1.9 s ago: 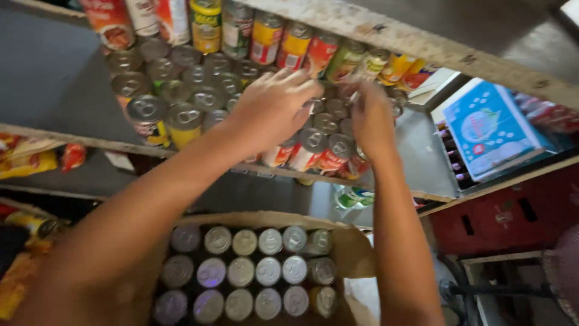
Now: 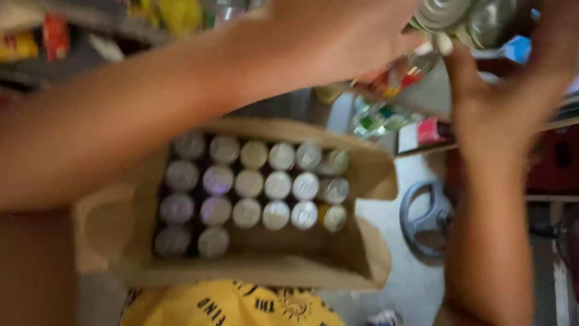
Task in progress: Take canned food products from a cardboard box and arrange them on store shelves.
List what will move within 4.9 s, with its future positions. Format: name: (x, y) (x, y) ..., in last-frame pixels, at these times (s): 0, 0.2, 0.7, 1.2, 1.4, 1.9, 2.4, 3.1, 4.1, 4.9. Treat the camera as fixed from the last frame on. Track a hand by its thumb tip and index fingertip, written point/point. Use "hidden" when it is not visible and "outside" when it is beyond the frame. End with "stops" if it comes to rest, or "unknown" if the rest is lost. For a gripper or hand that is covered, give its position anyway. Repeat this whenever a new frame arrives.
light green label can: (441, 14) (338, 136) (253, 230) (250, 231) (243, 238) (243, 245) (242, 256) stops
pale green and white label can: (493, 22) (391, 139) (286, 236) (278, 246) (268, 240) (270, 254) stops
yellow and red label can: hidden hidden hidden hidden hidden hidden hidden outside (360, 114) (313, 245)
orange-red label can: hidden hidden hidden hidden hidden hidden hidden outside (406, 145) (339, 250)
left hand: (404, 67)/(396, 31) (343, 165)/(333, 111) (253, 244)/(256, 209) (239, 260)/(261, 212) (235, 246)/(251, 228) (231, 241)/(244, 231) (296, 119)/(302, 100) outside (359, 156)/(367, 89) (316, 262)/(319, 231)
right hand: (461, 66)/outside (386, 163)/(403, 109) (290, 243)/(287, 206) (283, 265)/(275, 223) (284, 260)/(273, 232) (299, 259)/(292, 260) (348, 177)/(321, 155) outside (405, 155)/(448, 106) (340, 271)/(329, 230)

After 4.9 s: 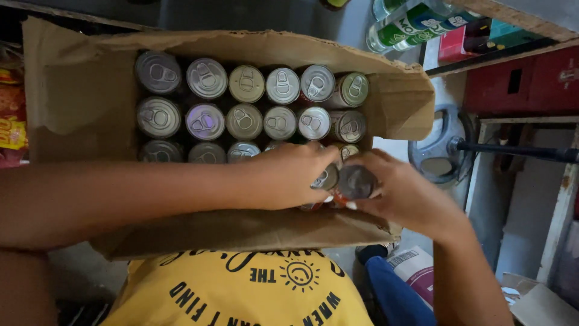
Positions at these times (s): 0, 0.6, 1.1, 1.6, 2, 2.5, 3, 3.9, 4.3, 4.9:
yellow and red label can: (323, 178) (310, 195) (306, 193) stops
orange-red label can: (353, 184) (342, 192) (337, 195) stops
dark green Young's Town can: hidden hidden hidden outside outside outside (172, 86) (160, 47) (156, 49) (130, 46)
yellow and red can with gold lid: hidden hidden hidden outside outside outside (218, 106) (189, 58) (199, 61) (146, 31)
left hand: (326, 197)/(330, 162) (315, 181)/(331, 158) unknown
right hand: (353, 206)/(343, 161) (359, 190)/(360, 167) outside outside outside outside (247, 130)/(225, 73) (221, 91)/(201, 23) (228, 95)/(239, 45) outside

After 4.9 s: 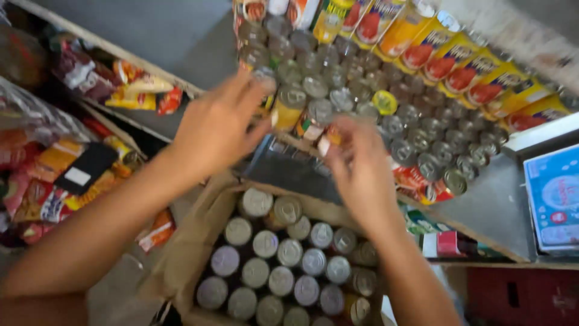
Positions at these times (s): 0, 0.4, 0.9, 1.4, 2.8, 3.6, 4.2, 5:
red and white can with silver lid: (303, 13) outside outside (328, 4) (320, 220) (318, 228) (308, 209) (308, 209)
Mega can with yellow lid: (332, 20) (332, 20) (339, 9) (348, 29) (341, 231) (337, 228) (327, 222) (327, 222)
red Uni Pak squid can: (253, 9) (253, 9) (253, 9) (253, 9) (253, 9) (253, 9) (253, 9) outside
left hand: (269, 121)/(269, 86) (298, 11)/outside (310, 9)/outside (315, 21)/outside (301, 226)/(326, 211) (303, 226)/(325, 208) (274, 86)/(281, 53) outside
right hand: (327, 151)/(339, 123) (352, 43)/outside (342, 42)/(357, 6) (346, 48)/(357, 33) (334, 251)/(347, 213) (327, 245)/(349, 215) (343, 156)/(350, 131) (291, 5)/outside

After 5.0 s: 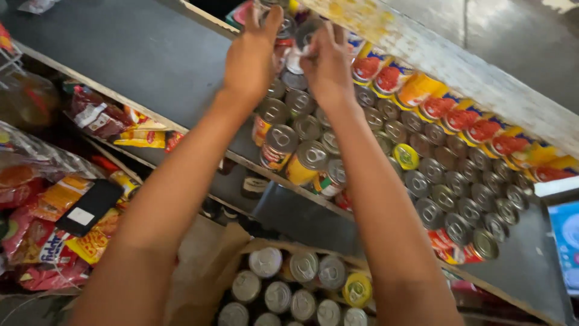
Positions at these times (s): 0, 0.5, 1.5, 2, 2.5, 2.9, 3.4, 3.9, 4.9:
red Uni Pak squid can: (280, 32) (355, 140) (405, 295) (411, 306) (393, 284) stops
white Uni Pak mackerel can: (303, 45) (380, 163) (430, 309) (430, 310) (420, 296) stops
Young's Town can with silver lid: hidden hidden hidden hidden hidden (276, 18) (285, 38) (320, 212) (257, 271)
left hand: (272, 49)/(275, 10) (334, 152)/(328, 137) (390, 304)/(401, 295) (392, 312)/(413, 291) (298, 90)/(302, 64) (266, 33)/outside (287, 59)/(275, 21) (314, 246)/(306, 226) (240, 298)/(262, 274)
right hand: (309, 61)/(315, 43) (359, 174)/(383, 167) (409, 319)/(430, 312) (415, 325)/(432, 298) (359, 167)/(362, 137) (294, 61)/(287, 5) (309, 92)/(302, 34) (341, 291)/(340, 244) outside/(291, 308)

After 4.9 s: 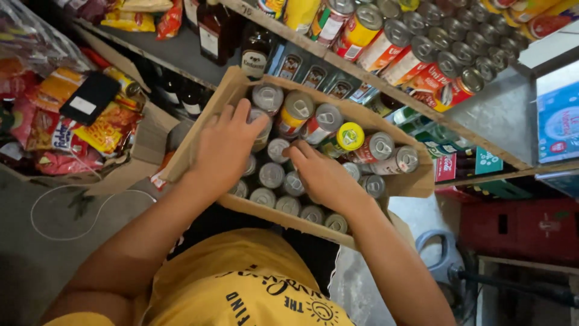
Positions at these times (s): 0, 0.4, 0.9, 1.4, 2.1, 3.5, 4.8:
Young's Town can with silver lid: (256, 127) (260, 114) stops
orange-red Uni Pak squid can: (436, 75) (436, 75) (436, 75) (455, 52) (445, 72) (291, 130) (290, 134)
red can with plain gold end: (460, 88) (469, 77) (479, 66) (478, 66) (473, 73) (315, 144) (307, 144)
left hand: (242, 143)/(261, 120) (473, 53)/(508, 21) (420, 74)/(455, 48) (418, 76)/(458, 48) (432, 86)/(452, 67) (294, 146)/(295, 106) (289, 149)/(297, 103)
right hand: (304, 172)/(289, 155) (476, 72)/(482, 38) (484, 76)/(507, 58) (473, 86)/(495, 68) (468, 81)/(483, 79) (311, 159)/(318, 125) (311, 161)/(315, 124)

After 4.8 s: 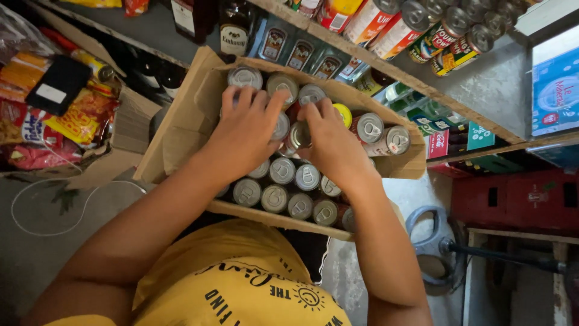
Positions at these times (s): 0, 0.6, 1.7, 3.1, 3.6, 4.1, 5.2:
orange-red Uni Pak squid can: (278, 127) (278, 128) (290, 125) (299, 134) stops
red can with plain gold end: (297, 138) (299, 137) (321, 140) (321, 140) (321, 140) (321, 140) hidden
orange and white Uni Pak can: (371, 18) (371, 18) (371, 18) (376, 13) (384, 25) (393, 57) (340, 152)
orange and white Uni Pak can: (400, 29) (400, 29) (400, 29) (409, 22) (410, 36) (432, 70) (364, 162)
left hand: (277, 143)/(285, 95) (275, 144)/(286, 98) (286, 137)/(299, 87) (378, 23)/(390, 9) (382, 40)/(409, 7) (420, 79)/(436, 20) (349, 168)/(372, 128)
right hand: (301, 155)/(304, 117) (300, 153)/(297, 114) (339, 90)/(352, 84) (413, 48)/(439, 32) (411, 54)/(435, 51) (433, 87)/(475, 76) (368, 176)/(385, 155)

